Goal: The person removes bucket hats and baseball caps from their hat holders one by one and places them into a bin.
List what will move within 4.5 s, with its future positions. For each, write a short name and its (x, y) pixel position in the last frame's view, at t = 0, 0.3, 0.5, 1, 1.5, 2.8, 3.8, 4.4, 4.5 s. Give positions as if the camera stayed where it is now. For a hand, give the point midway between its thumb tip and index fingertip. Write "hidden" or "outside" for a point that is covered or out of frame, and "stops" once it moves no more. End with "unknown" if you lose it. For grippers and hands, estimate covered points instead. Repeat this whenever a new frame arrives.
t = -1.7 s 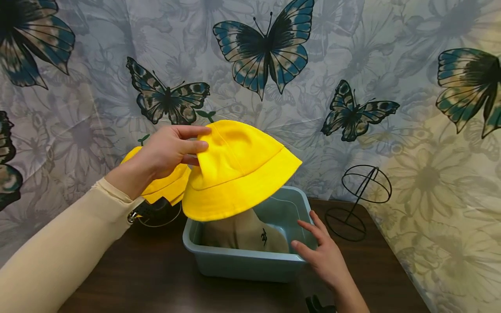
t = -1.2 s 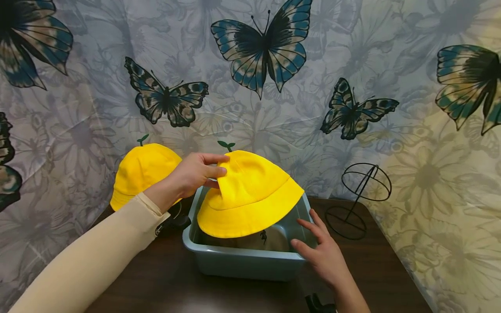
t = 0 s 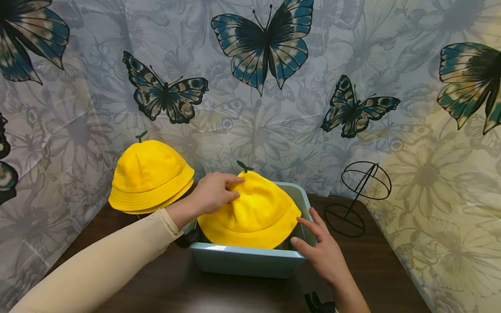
yellow bucket hat with green sprout: (250, 213) (251, 217) (253, 222) (254, 227) (245, 225) stops
left hand: (248, 188) (252, 197) (254, 207) (257, 221) (250, 217) (157, 169) (125, 164) (130, 157) (131, 156)

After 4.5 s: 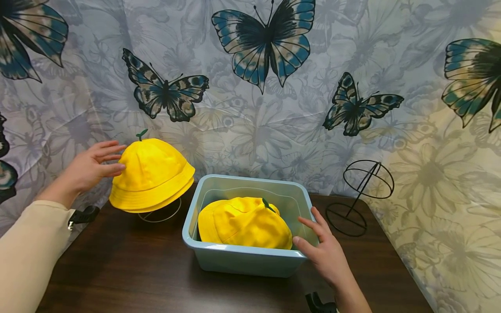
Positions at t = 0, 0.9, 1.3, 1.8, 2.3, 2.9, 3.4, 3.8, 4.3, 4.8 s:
yellow bucket hat with green sprout: (151, 172) (152, 172) (151, 172) (151, 173) (149, 173) (144, 163) (140, 158) (136, 150) (147, 144) (165, 146)
left hand: (131, 155) (138, 156) (137, 157) (135, 156) (132, 152) (126, 140) (121, 132) (115, 121) (123, 109) (140, 106)

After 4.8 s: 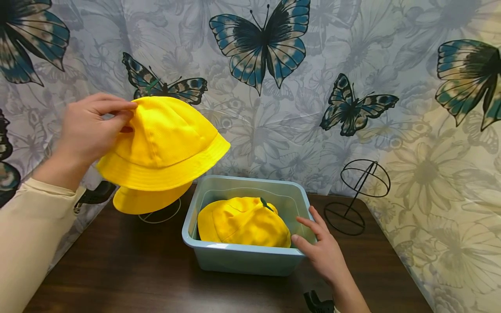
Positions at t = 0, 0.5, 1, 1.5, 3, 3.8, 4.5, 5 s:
yellow bucket hat with green sprout: (164, 145) (193, 157) (228, 169) (249, 194) (251, 213) (251, 217) stops
left hand: (139, 108) (171, 116) (206, 129) (230, 155) (249, 185) (247, 198) (246, 201) (248, 207)

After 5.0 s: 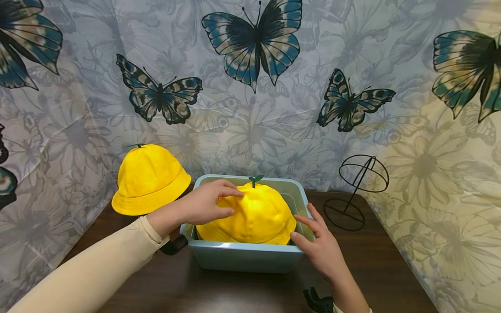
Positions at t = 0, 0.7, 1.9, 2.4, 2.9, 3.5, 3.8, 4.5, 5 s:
yellow bucket hat with sprout and chin strap: (150, 179) (150, 179) (150, 179) (150, 179) (149, 179) (148, 179) (146, 180) (145, 178) (144, 170)
left hand: (245, 205) (205, 192) (135, 167) (139, 167) (144, 168) (141, 167) (140, 166) (135, 159) (138, 148)

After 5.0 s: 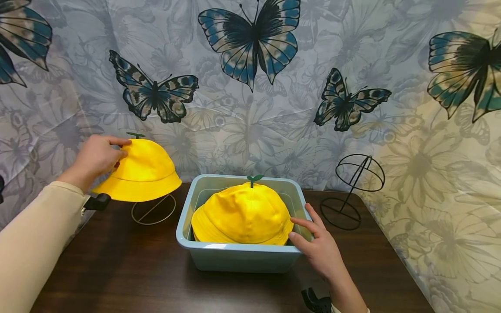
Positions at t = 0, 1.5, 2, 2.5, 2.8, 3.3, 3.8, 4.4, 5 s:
yellow bucket hat with sprout and chin strap: (141, 172) (147, 160) (152, 146) (167, 140) (181, 133) (200, 111) (228, 109) (244, 149) (245, 190)
left hand: (133, 148) (149, 130) (151, 116) (163, 107) (173, 97) (178, 72) (204, 69) (225, 110) (233, 157)

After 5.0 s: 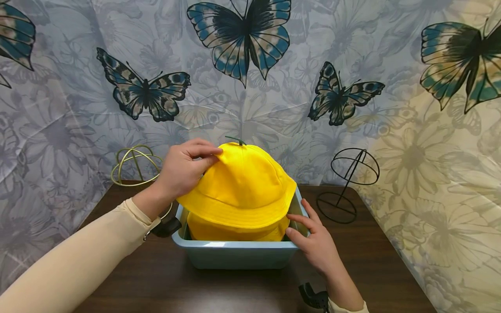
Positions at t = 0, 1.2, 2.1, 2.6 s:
yellow bucket hat with sprout and chin strap: (240, 187) (241, 207) stops
left hand: (226, 154) (226, 190) (223, 206) (224, 203)

